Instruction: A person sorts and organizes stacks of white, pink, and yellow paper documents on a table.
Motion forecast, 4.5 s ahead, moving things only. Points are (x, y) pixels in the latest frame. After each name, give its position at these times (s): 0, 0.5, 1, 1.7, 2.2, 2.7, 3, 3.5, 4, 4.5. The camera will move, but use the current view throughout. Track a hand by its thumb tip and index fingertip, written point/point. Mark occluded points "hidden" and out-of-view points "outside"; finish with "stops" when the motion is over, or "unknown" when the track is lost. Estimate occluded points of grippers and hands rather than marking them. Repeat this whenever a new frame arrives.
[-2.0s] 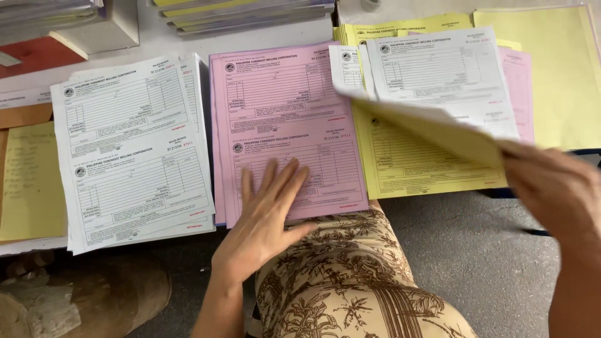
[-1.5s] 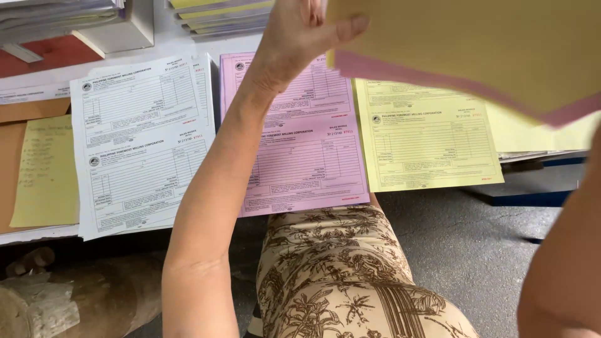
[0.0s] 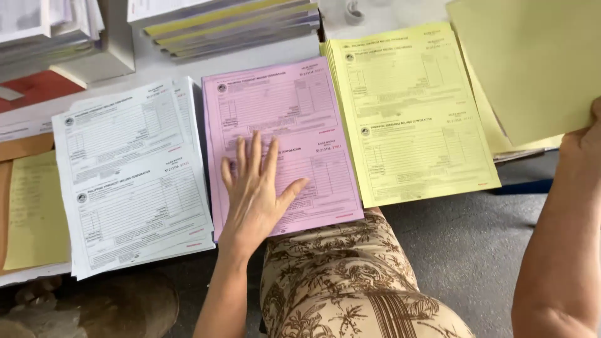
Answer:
collated bundle of white, pink and yellow forms: (535, 66) (533, 94) stops
stack of yellow forms: (411, 115) (411, 115) (418, 113) (419, 113) (420, 111) (411, 92) (462, 75) (305, 131) (318, 142) (316, 133)
left hand: (305, 179)/(272, 135) (309, 183)/(277, 139) (310, 185)/(278, 142) (349, 174)/(357, 136) (372, 182)/(388, 146) (393, 136)/(410, 116) (334, 82)/(274, 14) (230, 125)/(219, 95) (261, 132)/(247, 99) (231, 120)/(239, 113)
right hand: outside/(598, 83) (421, 224)/(420, 176) (411, 209)/(400, 163) (423, 185)/(409, 161) (419, 188)/(409, 162) (430, 143)/(426, 119) (454, 82)/(452, 62) (375, 90)/(371, 67) (368, 107)/(366, 73) (401, 81)/(395, 81)

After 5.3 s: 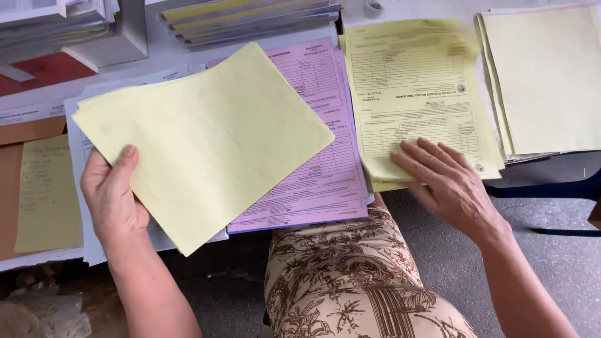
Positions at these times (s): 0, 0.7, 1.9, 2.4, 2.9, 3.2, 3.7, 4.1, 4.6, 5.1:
stack of yellow forms: (202, 141) (230, 118) (269, 95) (248, 106) (291, 135) (265, 160) (285, 155) (281, 133) (284, 114) (458, 89)
left hand: (129, 147)/(125, 131) (129, 130)/(117, 108) (74, 198)/(48, 137) (140, 169)/(111, 140) (215, 141)/(229, 106) (202, 132)/(202, 116) (206, 158)/(205, 140) (141, 204)/(133, 185) (141, 172)/(107, 158) (216, 30)/(291, 35)
right hand: (402, 189)/(395, 152) (323, 82)/(330, 34) (391, 91)/(414, 54) (330, 104)/(336, 60) (326, 121)/(315, 84) (306, 168)/(275, 141) (338, 125)/(323, 109) (405, 124)/(413, 107) (374, 108)/(387, 80) (530, 110)/(519, 88)

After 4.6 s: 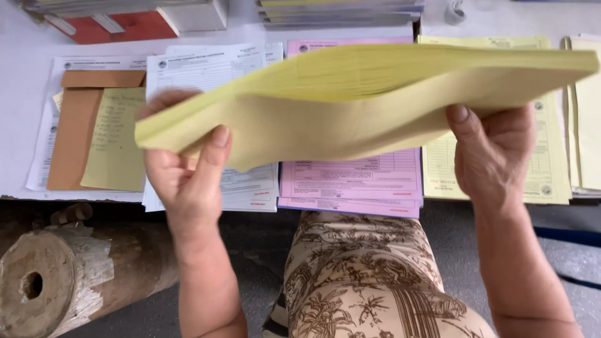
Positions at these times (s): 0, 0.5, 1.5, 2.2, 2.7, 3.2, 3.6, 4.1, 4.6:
stack of yellow forms: (352, 103) (527, 113) (495, 130) (484, 124) stops
stack of pink forms: (351, 183) (351, 183) (351, 183) (351, 183) (345, 129) (457, 118) (408, 154) (465, 123) (485, 123)
left hand: (225, 126)/(201, 105) (323, 8)/(379, 29) (479, 70)/(490, 8) (246, 173)/(233, 135) (305, 182)/(305, 163) (355, 103)/(340, 41) (379, 122)/(364, 97) (314, 149)/(324, 147) (373, 141)/(363, 109)
right hand: (452, 111)/(469, 87) outside (459, 213)/(471, 183) (341, 217)/(333, 187) (348, 189)/(335, 169) (583, 128)/outside (449, 149)/(462, 120) outside (599, 166)/outside

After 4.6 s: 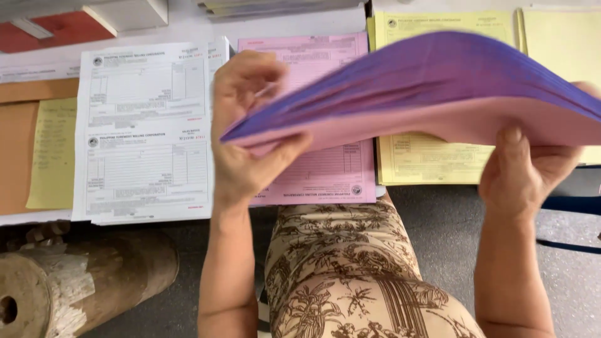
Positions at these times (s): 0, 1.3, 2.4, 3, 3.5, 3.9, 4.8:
stack of pink forms: (413, 99) (359, 139) (411, 126) (390, 147) (332, 99) (311, 111) (303, 118)
left hand: (310, 129)/(289, 97) (308, 95)/(291, 52) (262, 188)/(256, 173) (263, 160)/(230, 130) (203, 14)/outside (266, 70)/(233, 21) (105, 81)/(92, 64)
right hand: (529, 131)/(578, 99) (430, 143)/(412, 115) (537, 164)/(539, 169) (501, 150)/(521, 139) (405, 132)/(408, 123) (318, 188)/(299, 175) (256, 203)/(253, 178)

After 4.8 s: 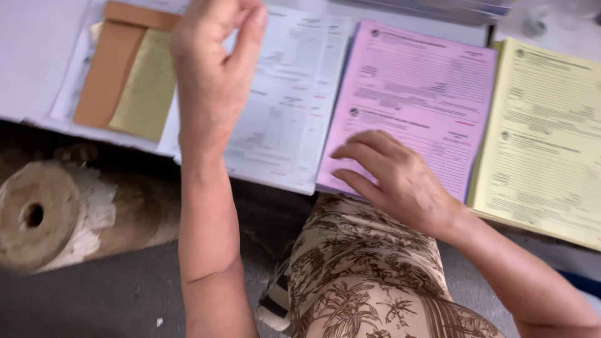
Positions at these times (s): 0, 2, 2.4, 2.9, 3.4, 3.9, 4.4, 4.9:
stack of white forms: (268, 99) (423, 92) (405, 147) (466, 89) (467, 144) (464, 112) (452, 87) (381, 139)
left hand: (269, 19)/outside (298, 92)/(279, 25) (365, 124)/(367, 89) (292, 123)/(298, 106) (318, 136)/(305, 106) (327, 131)/(322, 108) (357, 76)/(362, 57) (366, 96)/(365, 78)

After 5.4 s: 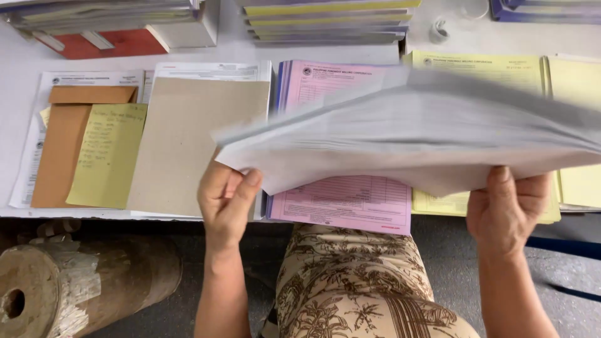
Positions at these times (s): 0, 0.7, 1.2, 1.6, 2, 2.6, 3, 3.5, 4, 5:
stack of white forms: (394, 141) (387, 109) (348, 115) (190, 111) (201, 112) (205, 123) (200, 127) stops
single white form: hidden hidden hidden (196, 109) (204, 111) (210, 122) (189, 134) (245, 91) (372, 128) (522, 131)
single pink form: (343, 199) (343, 199) (343, 199) (343, 199) (343, 199) (343, 199) (343, 199) (343, 199) (343, 199) (556, 200)
single white form: hidden hidden hidden hidden hidden hidden hidden (196, 121) (196, 121) (204, 110)
left hand: (252, 172)/(255, 155) (266, 122)/(251, 104) (168, 92)/(210, 108) (94, 41)/(124, 36) (151, 63)/(158, 40) (158, 59)/(136, 34) (83, 179)/(59, 154) (161, 222)/(147, 205) (238, 187)/(239, 169) (170, 191)/(162, 190)
right hand: (510, 161)/(517, 147) (450, 150)/(479, 118) unknown

